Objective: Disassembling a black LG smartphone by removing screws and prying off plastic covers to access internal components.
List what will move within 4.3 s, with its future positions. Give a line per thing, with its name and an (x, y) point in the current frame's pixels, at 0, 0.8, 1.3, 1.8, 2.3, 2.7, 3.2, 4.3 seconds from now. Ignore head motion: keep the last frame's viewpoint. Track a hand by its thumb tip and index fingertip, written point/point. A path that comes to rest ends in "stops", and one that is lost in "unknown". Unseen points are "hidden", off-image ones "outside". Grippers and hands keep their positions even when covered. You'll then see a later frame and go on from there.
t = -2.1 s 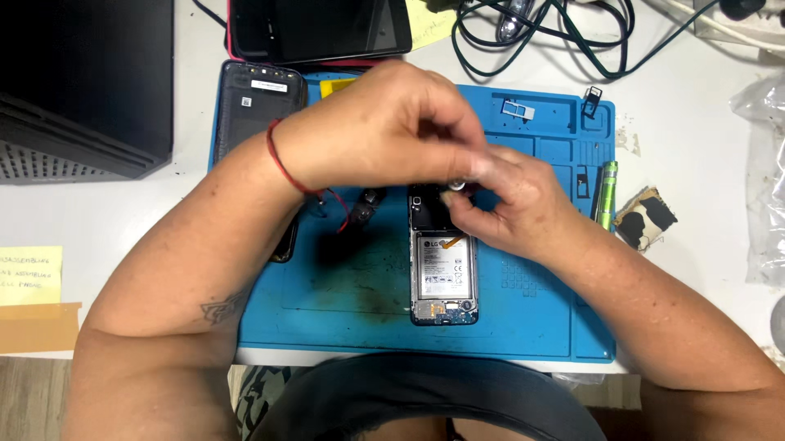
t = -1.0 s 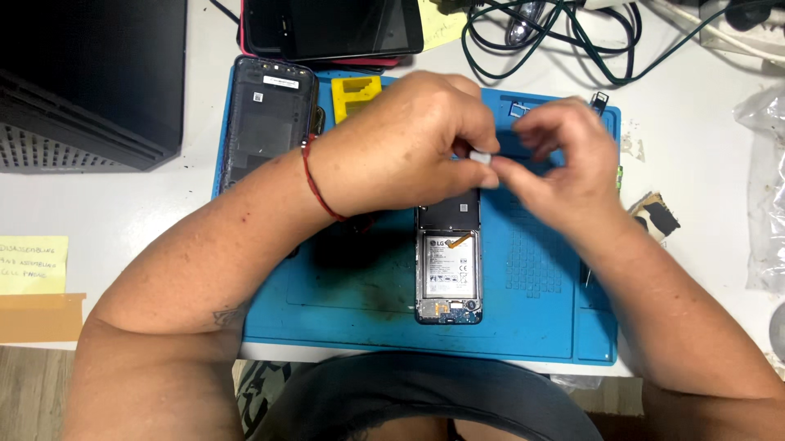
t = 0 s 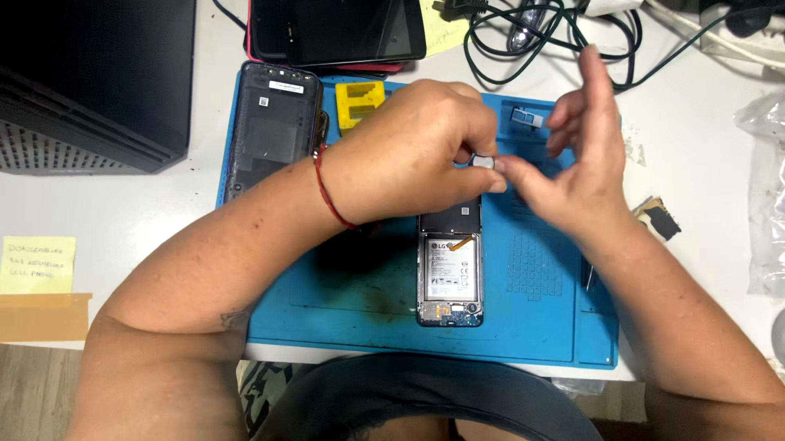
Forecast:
gray metal precision screwdriver: (480, 162) (491, 172) (497, 165) (499, 164) (505, 170) (515, 156) (493, 165) (466, 149)
left hand: (499, 185)/(482, 162) (498, 184)/(488, 169) (500, 172)/(496, 164) (501, 174)/(498, 163) (482, 178)/(484, 151) (457, 168)/(459, 168) (436, 149)/(443, 153) (486, 161)/(465, 149)
right hand: (499, 153)/(594, 53) (465, 200)/(469, 169) (464, 197)/(481, 188) (468, 192)/(481, 181) (471, 185)/(476, 171) (483, 166)/(497, 144) (462, 181)/(472, 157) (448, 178)/(470, 180)

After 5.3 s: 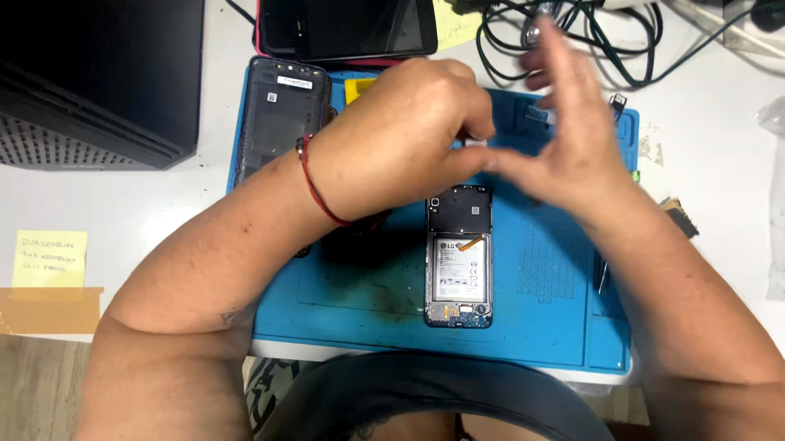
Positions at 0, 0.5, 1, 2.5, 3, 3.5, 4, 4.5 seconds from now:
gray metal precision screwdriver: (473, 143) (476, 145) (486, 146) stops
left hand: (495, 164)/(478, 143) (491, 160)/(476, 143) (493, 160)/(486, 149) (456, 172)/(444, 179) (438, 177)/(440, 173) (441, 177)/(442, 175) (438, 178)/(438, 176) (433, 188)/(427, 185)
right hand: (473, 162)/(544, 21) (450, 176)/(518, 40) (462, 179)/(482, 167) (473, 160)/(477, 138) (468, 163)/(474, 143) stops

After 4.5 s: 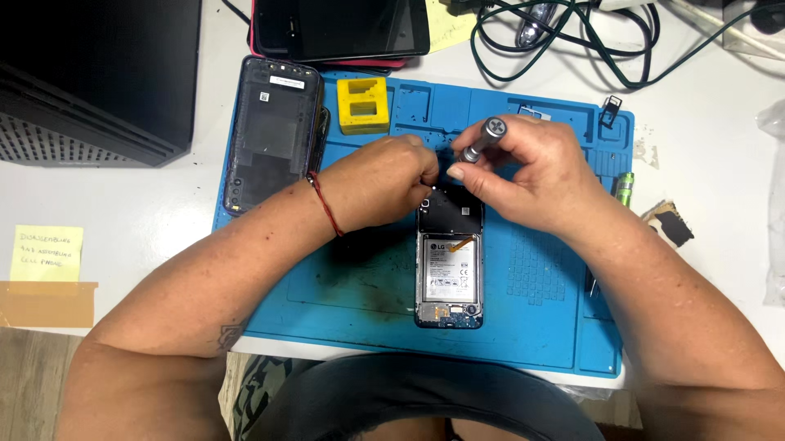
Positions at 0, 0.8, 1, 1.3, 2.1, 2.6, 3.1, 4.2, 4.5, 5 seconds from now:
gray metal precision screwdriver: (480, 145) (463, 167) (455, 168) (453, 162) (459, 153) (483, 139) (478, 143) (472, 149) stops
left hand: (426, 189)/(420, 186) (423, 185)/(422, 190) (432, 148)/(451, 133) (471, 176)/(481, 153) (478, 167)/(482, 143) (443, 163)/(448, 147) (424, 190)/(431, 191) (430, 176)/(424, 178) (432, 178)/(427, 177) (428, 182)/(426, 176)
right hand: (453, 168)/(458, 145) (441, 175)/(442, 158) (430, 183)/(428, 168) (453, 181)/(443, 176) (442, 178)/(450, 164) (459, 159)/(469, 140) (455, 166)/(464, 144) (452, 171)/(456, 149) stops

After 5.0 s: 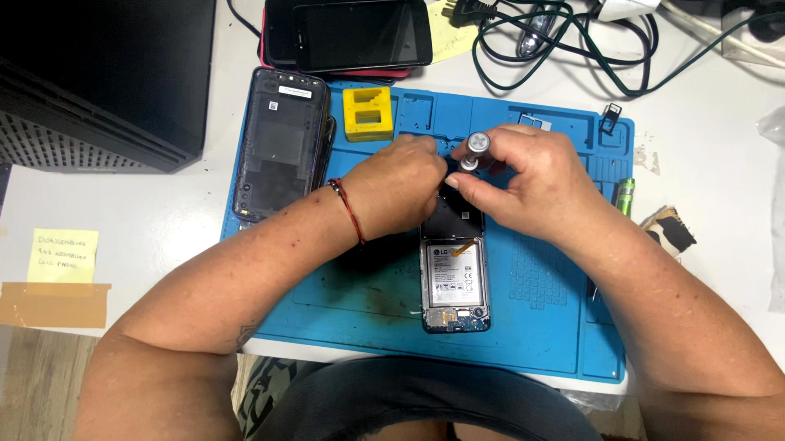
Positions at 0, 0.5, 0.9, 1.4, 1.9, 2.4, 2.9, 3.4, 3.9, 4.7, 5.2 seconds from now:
gray metal precision screwdriver: (471, 157) (470, 164) (479, 163) (478, 171) (480, 169) (489, 179) (518, 162) (488, 195) (484, 196) (482, 195) (488, 203)
left hand: (431, 187)/(429, 182) (431, 186)/(433, 182) (426, 191)/(428, 182) (424, 191)/(424, 182) (412, 161)/(408, 170) (415, 215)/(424, 192) (440, 226)/(451, 194) (432, 224)/(448, 207) (434, 224)/(445, 212) (433, 224)/(446, 212) (473, 208)/(496, 184)
right hand: (454, 179)/(458, 156) (455, 179)/(461, 162) (460, 179)/(460, 162) (458, 182)/(456, 169) (461, 181)/(457, 169) (466, 190)/(463, 180) (491, 188)/(489, 169) (466, 215)/(461, 197) (460, 218)/(458, 200) (459, 217)/(459, 201) (458, 230)/(446, 190)

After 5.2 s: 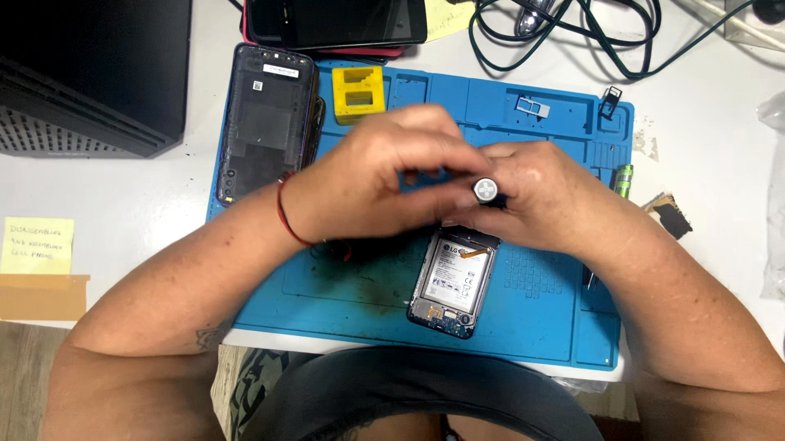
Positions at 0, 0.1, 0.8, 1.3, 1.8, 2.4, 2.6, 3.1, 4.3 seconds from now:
gray metal precision screwdriver: (485, 191) (479, 199) (479, 185) (487, 178) (488, 190) (486, 181) (488, 183) (501, 168) (493, 209)
left hand: (470, 198)/(494, 172) (486, 225)/(509, 190) (493, 197)/(498, 175) (495, 190)/(493, 170) (505, 206)/(501, 183) (500, 198)/(505, 172) (502, 198)/(515, 172) (452, 176)/(470, 153) (439, 164)/(437, 164)
right hand: (453, 220)/(441, 178) (449, 223)/(443, 192) (474, 197)/(495, 143) (507, 162)/(557, 87) (447, 215)/(536, 101) (454, 218)/(472, 182) (462, 203)/(491, 201) (471, 185)/(483, 159) (464, 224)/(464, 206)

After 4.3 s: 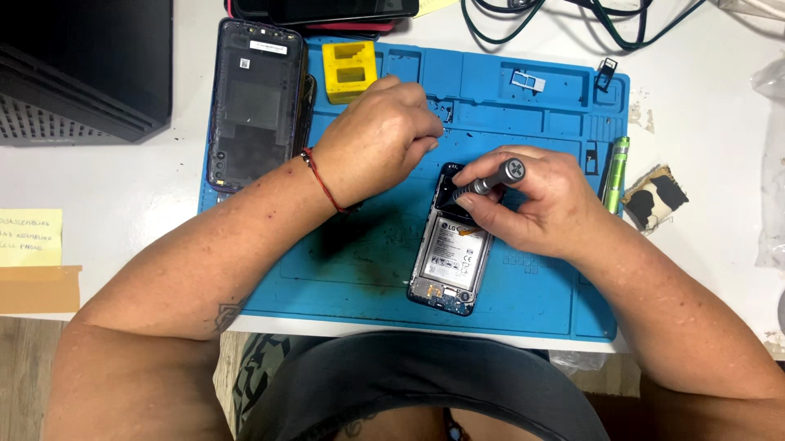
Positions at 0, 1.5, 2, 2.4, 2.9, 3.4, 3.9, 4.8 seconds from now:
gray metal precision screwdriver: (489, 183) (485, 188) (469, 178) (467, 172) (473, 182) (478, 177) (509, 146) (522, 188)
left hand: (433, 142)/(431, 142) (495, 203)/(489, 199) (495, 195)/(481, 176) (493, 186)/(480, 171) (501, 195)/(488, 176) (504, 192)/(494, 176) (473, 166)/(473, 113) (442, 149)/(441, 146)
right hand: (460, 199)/(460, 181) (463, 208)/(456, 198) (517, 151)/(543, 79) (503, 150)/(553, 58) (448, 222)/(503, 77) (459, 193)/(467, 179) (475, 164)/(491, 138) (495, 204)/(497, 186)

